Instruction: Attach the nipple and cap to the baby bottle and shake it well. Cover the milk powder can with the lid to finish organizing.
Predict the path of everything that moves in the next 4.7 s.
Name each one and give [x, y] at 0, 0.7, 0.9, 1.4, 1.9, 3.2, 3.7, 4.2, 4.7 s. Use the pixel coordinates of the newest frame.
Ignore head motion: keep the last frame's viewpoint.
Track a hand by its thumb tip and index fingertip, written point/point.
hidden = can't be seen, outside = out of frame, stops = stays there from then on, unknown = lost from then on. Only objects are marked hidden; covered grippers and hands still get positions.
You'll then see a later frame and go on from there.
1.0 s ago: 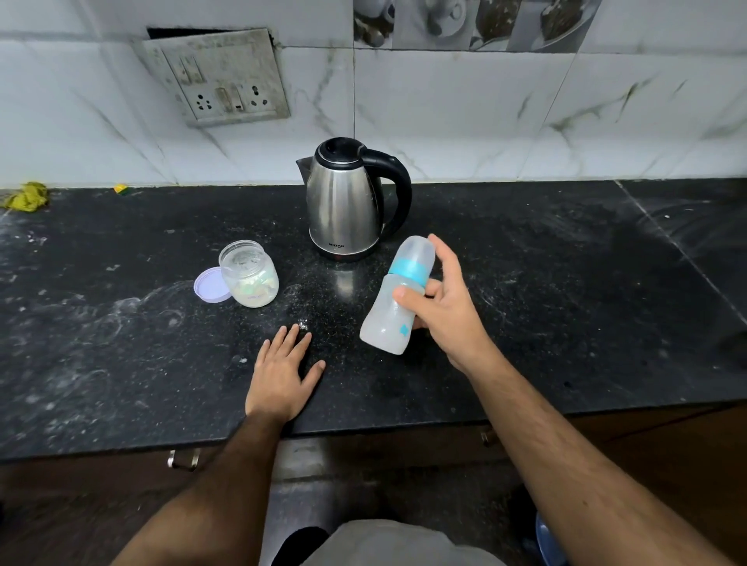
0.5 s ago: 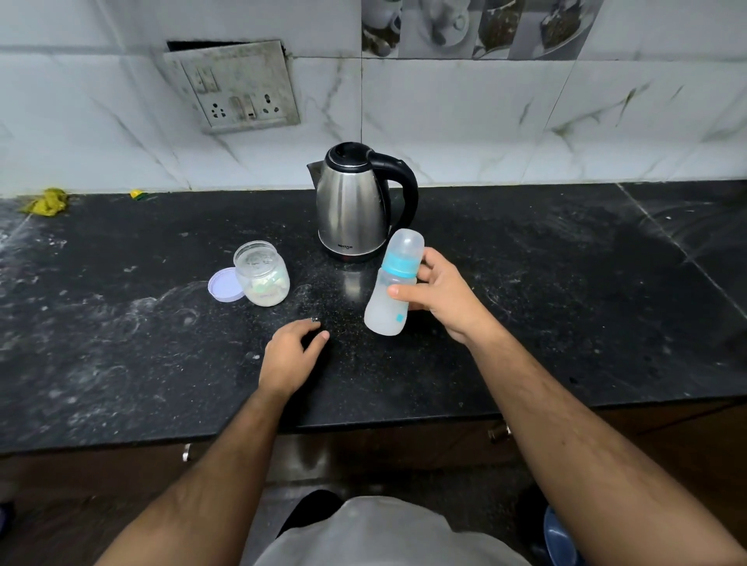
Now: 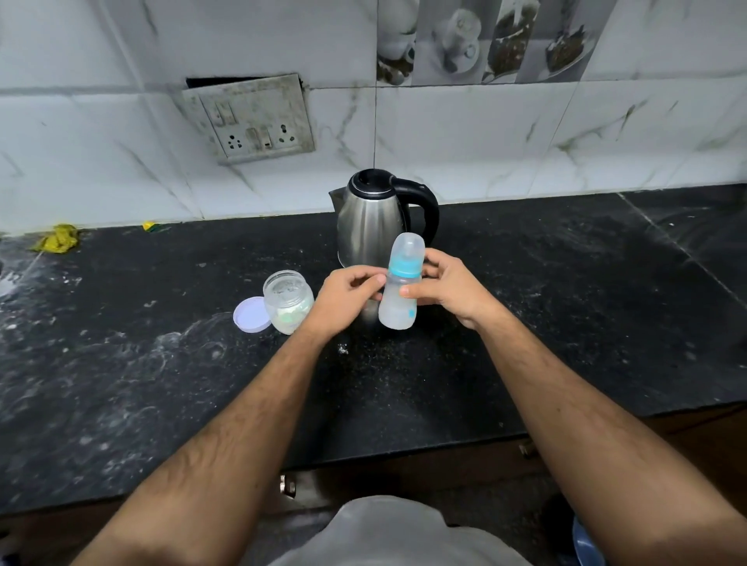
clear milk powder jar: [288, 302] [288, 302] [288, 302] [288, 302] [288, 302] [303, 302] [336, 299] [346, 289] [342, 293]
round lavender lid: [253, 314] [253, 314] [253, 314] [253, 314] [253, 314] [262, 308] [301, 244] [333, 249] [335, 254]
left hand: [379, 279]/[390, 273] [395, 276]/[401, 270] [394, 283]/[402, 271] [399, 291]/[405, 272] [363, 323]/[362, 303] [271, 320]/[258, 278] [300, 234]/[294, 237] [338, 259]/[324, 239] [340, 263]/[344, 253]
right hand: [400, 294]/[400, 260] [413, 294]/[410, 262] [416, 292]/[410, 260] [418, 293]/[408, 258] [407, 310]/[400, 302] [295, 328]/[315, 288] [328, 318]/[346, 284] [340, 297]/[343, 276] [321, 296]/[343, 274]

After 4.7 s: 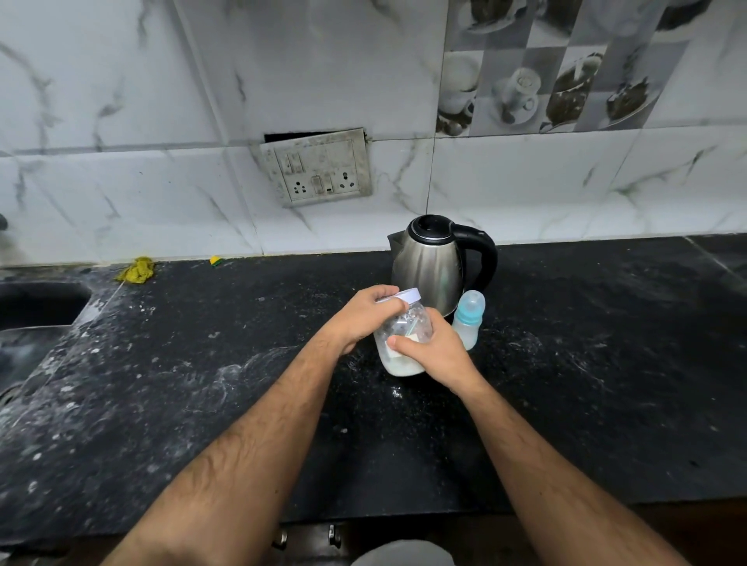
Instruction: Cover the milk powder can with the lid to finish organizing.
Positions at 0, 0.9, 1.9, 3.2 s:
clear milk powder jar: [404, 338] [414, 321] [412, 326] [405, 329]
round lavender lid: [398, 299] [410, 286] [409, 288] [406, 311]
left hand: [403, 309]/[408, 299] [400, 279]/[398, 281] [429, 276]/[394, 275] [400, 320]/[396, 308]
right hand: [386, 341]/[404, 319] [394, 325]/[420, 301] [399, 332]/[401, 311] [404, 349]/[416, 315]

